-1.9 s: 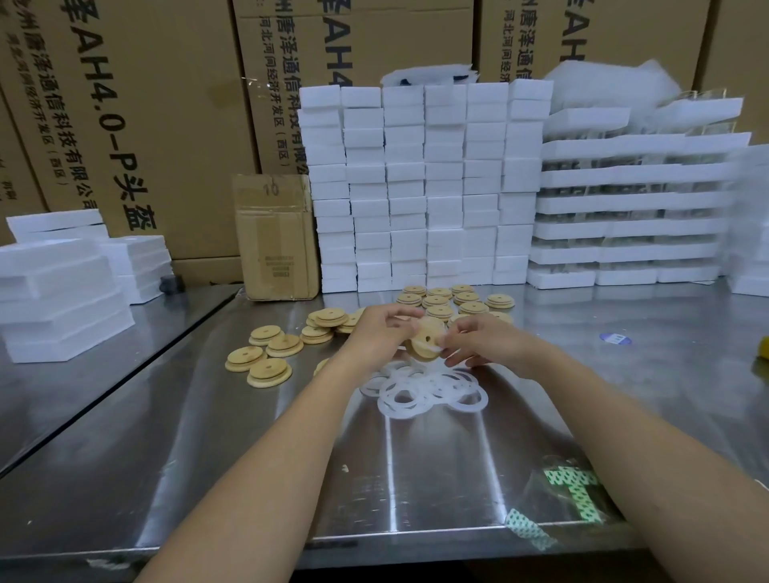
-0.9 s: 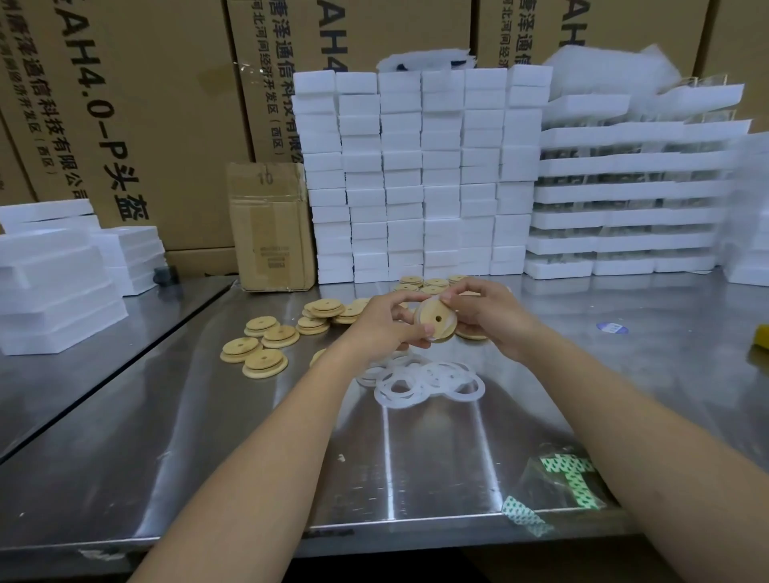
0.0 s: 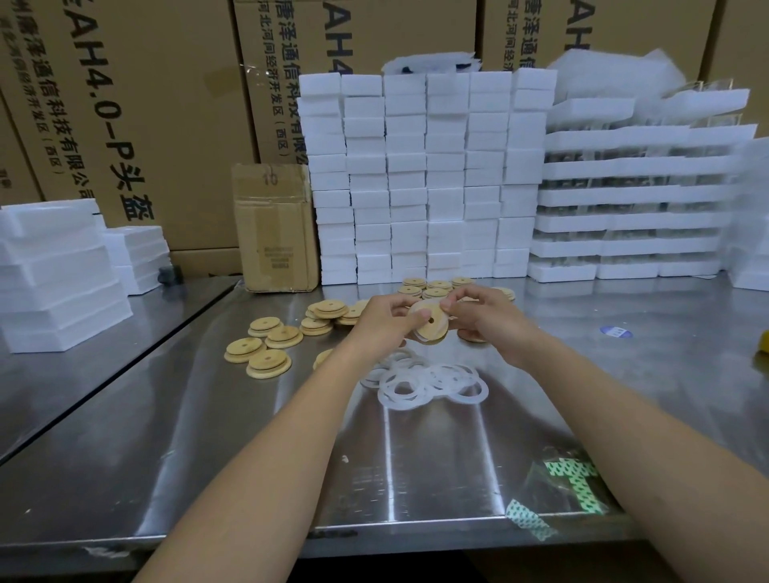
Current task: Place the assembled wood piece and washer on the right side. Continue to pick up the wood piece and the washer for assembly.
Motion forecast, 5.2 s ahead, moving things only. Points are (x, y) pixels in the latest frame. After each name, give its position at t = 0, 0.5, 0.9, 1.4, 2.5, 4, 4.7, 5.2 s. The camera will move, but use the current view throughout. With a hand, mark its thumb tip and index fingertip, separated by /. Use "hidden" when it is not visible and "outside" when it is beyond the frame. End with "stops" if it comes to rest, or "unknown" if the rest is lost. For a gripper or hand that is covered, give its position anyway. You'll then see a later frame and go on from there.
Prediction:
round wooden lid with hole: (429, 321) (424, 321) (421, 315) (419, 305) (414, 308) (422, 326) (477, 327) (470, 338)
translucent white ring washer: (428, 320) (424, 321) (421, 316) (418, 308) (413, 311) (421, 329) (477, 329) (469, 341)
left hand: (427, 311)/(428, 305) (423, 307)/(422, 302) (417, 303)/(418, 302) (410, 297)/(413, 298) (407, 300)/(416, 292) (406, 314)/(410, 307) (356, 290)/(366, 284) (424, 355)/(420, 342)
right hand: (440, 304)/(446, 307) (437, 305)/(443, 313) (433, 302)/(442, 313) (437, 304)/(441, 309) (432, 303)/(432, 314) (416, 345)/(419, 305) (463, 330)/(488, 335) (457, 352)/(472, 331)

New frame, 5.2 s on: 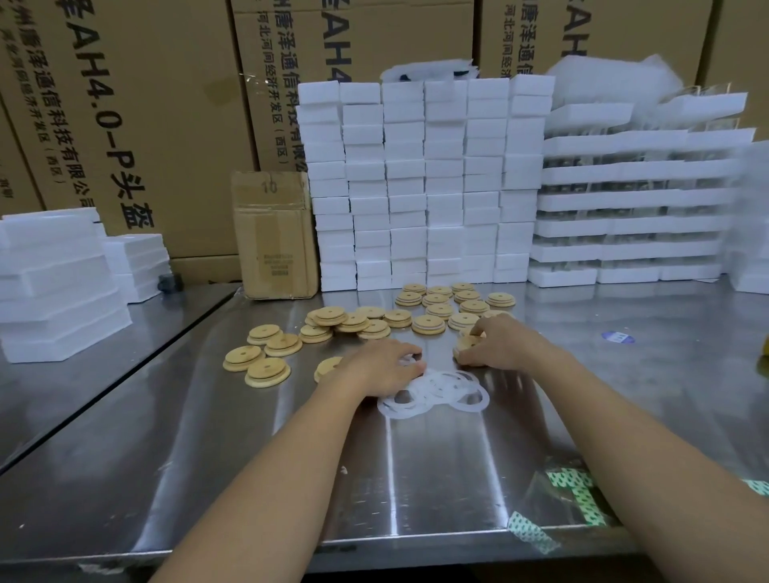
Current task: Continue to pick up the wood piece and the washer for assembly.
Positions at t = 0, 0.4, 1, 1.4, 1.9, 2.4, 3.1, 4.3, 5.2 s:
round wooden lid with hole: (470, 345) (483, 334) (494, 336) (494, 336) (494, 336) (494, 336) hidden hidden hidden
translucent white ring washer: (470, 347) (483, 336) (492, 338) (492, 338) hidden hidden hidden hidden hidden
round wooden lid with hole: (330, 370) (330, 370) (348, 354) (360, 343) (375, 330) (378, 326) (393, 314) (425, 335) (422, 330)
translucent white ring washer: hidden hidden hidden (411, 368) (413, 348) (407, 339) (415, 322) (421, 315) (421, 319)
left hand: (424, 362)/(420, 348) (417, 350)/(414, 344) (372, 373)/(386, 360) (367, 358)/(382, 349) (368, 319)/(375, 333) (380, 341)/(383, 322) (401, 316)/(399, 316) (417, 316)/(426, 308) (411, 315)/(420, 308)
right hand: (457, 359)/(472, 337) (475, 339)/(484, 321) (428, 354)/(434, 367) (420, 367)/(418, 363) (433, 341)/(420, 341) (423, 335)/(425, 339) (430, 315)/(430, 320) (429, 309)/(431, 317) (435, 308)/(438, 317)

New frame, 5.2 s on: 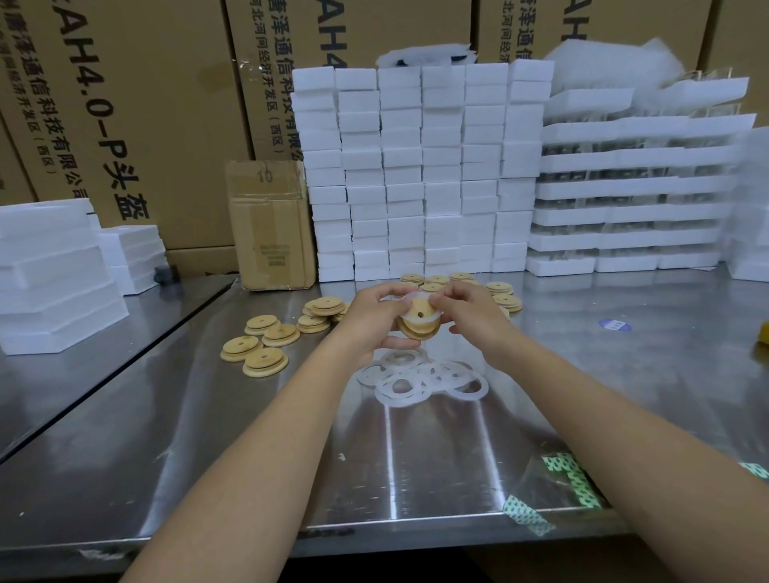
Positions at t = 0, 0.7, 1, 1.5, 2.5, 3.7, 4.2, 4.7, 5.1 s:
round wooden lid with hole: (419, 319) (415, 322) (414, 322) (416, 324) (414, 326) (415, 317) (385, 288) (409, 310) (406, 310)
translucent white ring washer: (418, 308) (416, 312) (415, 312) (414, 308) (414, 322) (415, 313) (385, 290) (409, 310) (406, 311)
left hand: (408, 304)/(418, 297) (406, 303)/(416, 298) (405, 304)/(416, 298) (414, 308)/(418, 301) (409, 304)/(411, 310) (410, 311)/(409, 309) (379, 285)/(381, 292) (409, 299)/(411, 293) (406, 296)/(408, 290)
right hand: (433, 297)/(435, 306) (430, 303)/(431, 311) (429, 304)/(431, 313) (430, 302)/(431, 311) (427, 302)/(431, 314) (429, 306)/(428, 318) (425, 329)/(434, 347) (422, 305)/(430, 321) (421, 306)/(422, 334)

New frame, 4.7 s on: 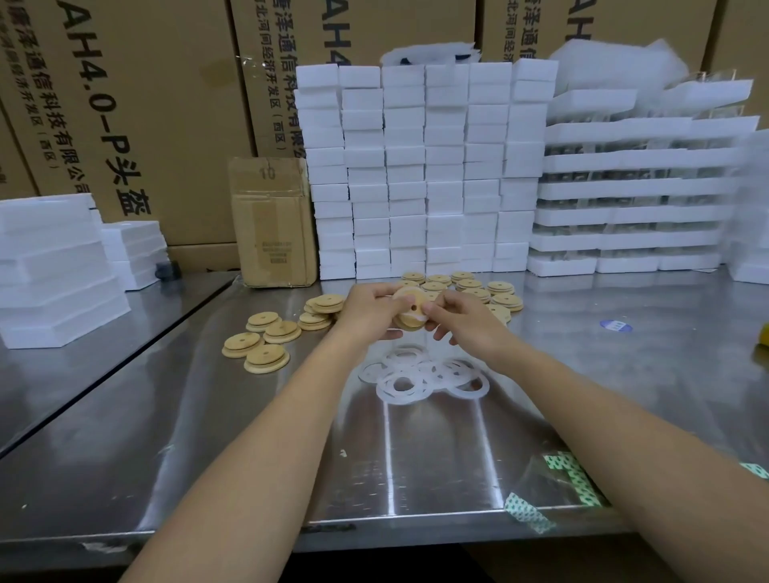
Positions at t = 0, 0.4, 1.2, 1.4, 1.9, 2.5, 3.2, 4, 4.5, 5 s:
round wooden lid with hole: (411, 308) (408, 308) (401, 285) (405, 291) (407, 312) (398, 294) (413, 310) (409, 323) (407, 315) (403, 311)
translucent white ring washer: (411, 308) (408, 309) (405, 287) (407, 293) (408, 313) (400, 300) (413, 305) (410, 321) (407, 317) (403, 313)
left hand: (411, 297)/(413, 291) (408, 294)/(410, 288) (396, 275)/(400, 277) (398, 281)/(399, 280) (416, 303)/(421, 284) (400, 284)/(401, 272) (415, 300)/(408, 287) (407, 303)/(415, 298) (402, 293)/(410, 287) (404, 291)/(405, 282)
right hand: (424, 303)/(432, 320) (423, 305)/(424, 333) (417, 291)/(427, 303) (422, 299)/(425, 318) (426, 309)/(428, 324) (416, 302)/(421, 317) (426, 298)/(428, 308) (428, 315)/(440, 332) (427, 301)/(438, 322) (417, 318)/(424, 337)

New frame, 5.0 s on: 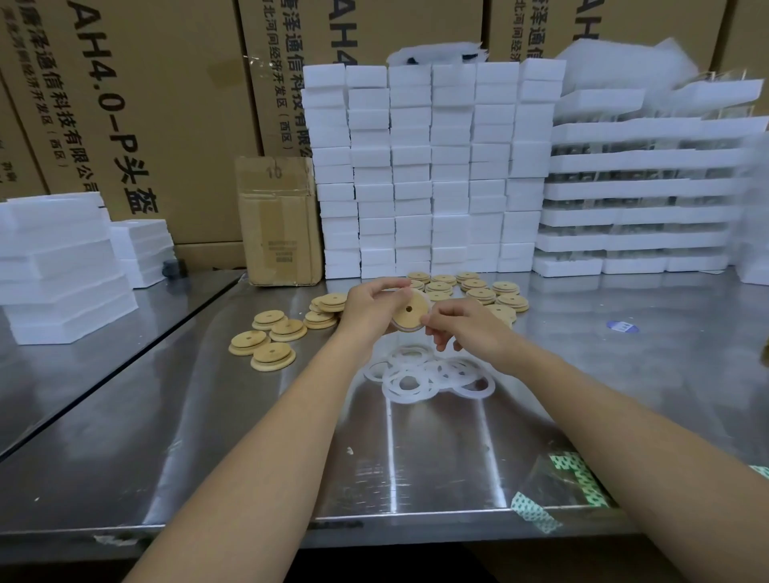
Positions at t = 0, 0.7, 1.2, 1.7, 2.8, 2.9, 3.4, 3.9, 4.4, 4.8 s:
round wooden lid with hole: (408, 310) (410, 314) (409, 289) (409, 301) (413, 312) (414, 311) (422, 308) (416, 308) (379, 265) (377, 311)
translucent white ring washer: (408, 313) (409, 316) (407, 292) (407, 304) hidden hidden hidden (414, 309) (379, 266) (377, 313)
left hand: (410, 290)/(411, 282) (399, 290)/(416, 297) (400, 267)/(420, 282) (388, 274)/(425, 281) (414, 285)/(418, 313) (413, 288)/(422, 313) (426, 288)/(430, 302) (441, 304)/(424, 290) (394, 254)/(389, 257) (387, 304)/(366, 307)
right hand: (422, 317)/(430, 336) (407, 330)/(416, 300) (419, 300)/(412, 274) (405, 315)/(411, 280) (408, 319)/(405, 305) (407, 321)/(404, 302) (411, 326)/(418, 302) (420, 332)/(417, 298) (410, 326)/(417, 284) (414, 328)/(413, 299)

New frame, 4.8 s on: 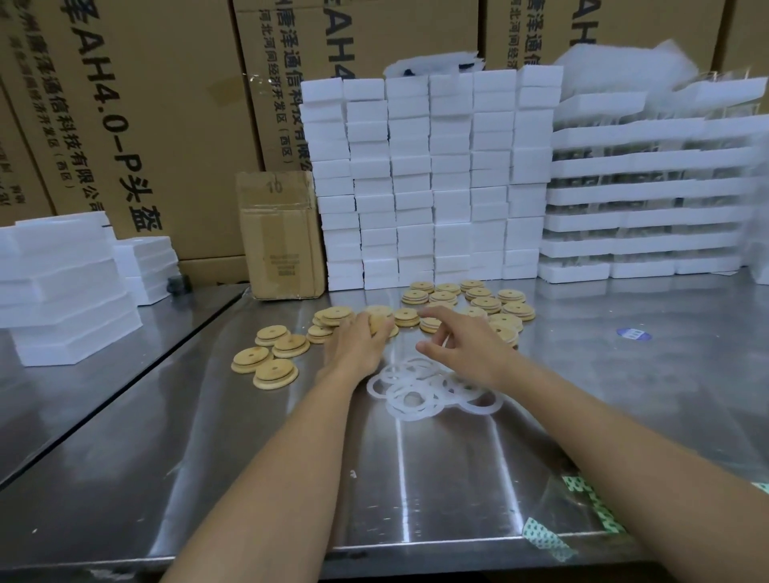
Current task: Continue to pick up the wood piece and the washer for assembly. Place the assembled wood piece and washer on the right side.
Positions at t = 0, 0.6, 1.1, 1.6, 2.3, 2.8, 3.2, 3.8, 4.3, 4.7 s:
round wooden lid with hole: (380, 323) hidden hidden (454, 338) hidden hidden hidden hidden hidden hidden
translucent white ring washer: (380, 326) hidden hidden (454, 341) hidden hidden hidden hidden hidden hidden
round wooden lid with hole: hidden (383, 328) (383, 328) (377, 328) (369, 328) (392, 339) (392, 318) (429, 327) (429, 338) (429, 340)
translucent white ring washer: hidden hidden hidden hidden hidden (427, 360) (431, 342) (424, 324) (426, 332) (429, 336)
left hand: (390, 316)/(369, 320) (397, 339)/(383, 326) (430, 335)/(441, 334) (384, 333)/(382, 328) (374, 309)/(366, 323) (389, 307)/(374, 329) (385, 311)/(383, 319) (434, 319)/(432, 318) (423, 333)/(428, 331) (421, 329)/(424, 319)
right hand: (418, 342)/(416, 311) (421, 363)/(422, 357) (426, 357)/(420, 339) (441, 334)/(471, 339) (426, 357)/(428, 357) (432, 349)/(430, 349) (429, 333)/(428, 324) (430, 320)/(434, 321) (434, 324)/(443, 327) (439, 320)/(445, 328)

